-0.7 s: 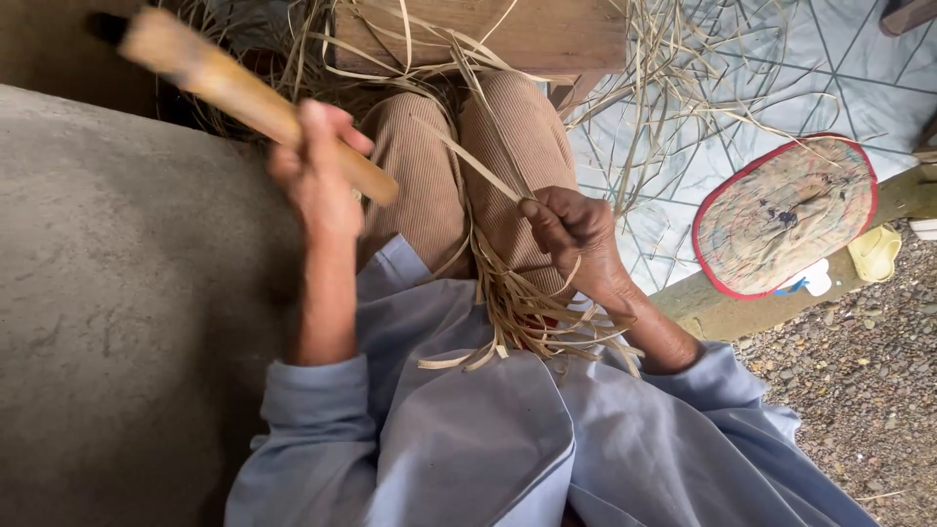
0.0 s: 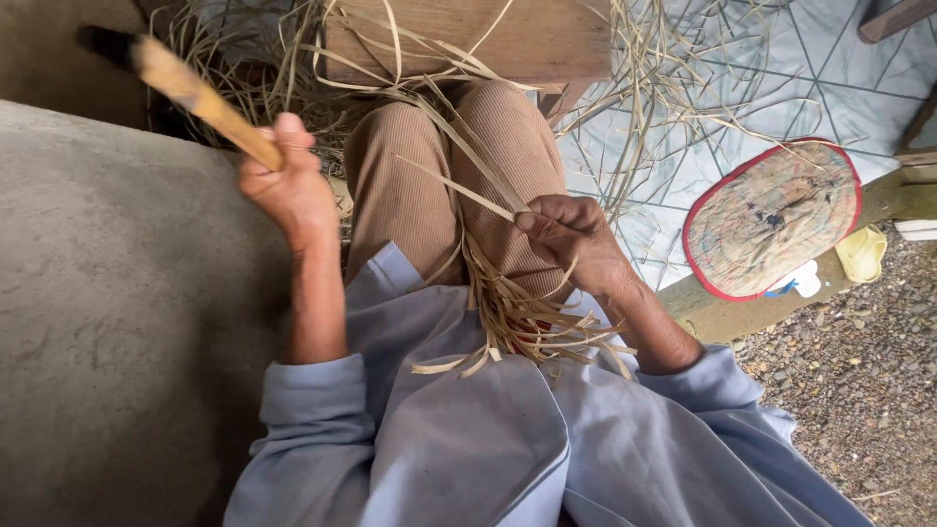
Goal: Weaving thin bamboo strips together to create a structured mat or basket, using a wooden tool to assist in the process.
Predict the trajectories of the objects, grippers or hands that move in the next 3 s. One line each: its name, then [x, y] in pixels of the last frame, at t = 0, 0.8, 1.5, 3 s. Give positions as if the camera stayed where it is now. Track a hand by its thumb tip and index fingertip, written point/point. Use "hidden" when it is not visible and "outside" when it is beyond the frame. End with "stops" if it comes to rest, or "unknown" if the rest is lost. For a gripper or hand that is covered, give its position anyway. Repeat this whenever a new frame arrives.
flat wooden tool: [217, 111] [540, 147] [398, 62] [437, 72]
bunch of thin bamboo strips: [515, 220] [505, 242] [492, 225] [496, 236]
left hand: [296, 116]/[311, 142] [538, 172]/[500, 194] [420, 69]/[412, 108] [454, 91]/[447, 133]
right hand: [519, 216]/[519, 243] [507, 213]/[514, 232] [497, 215]/[498, 242] [500, 226]/[498, 257]

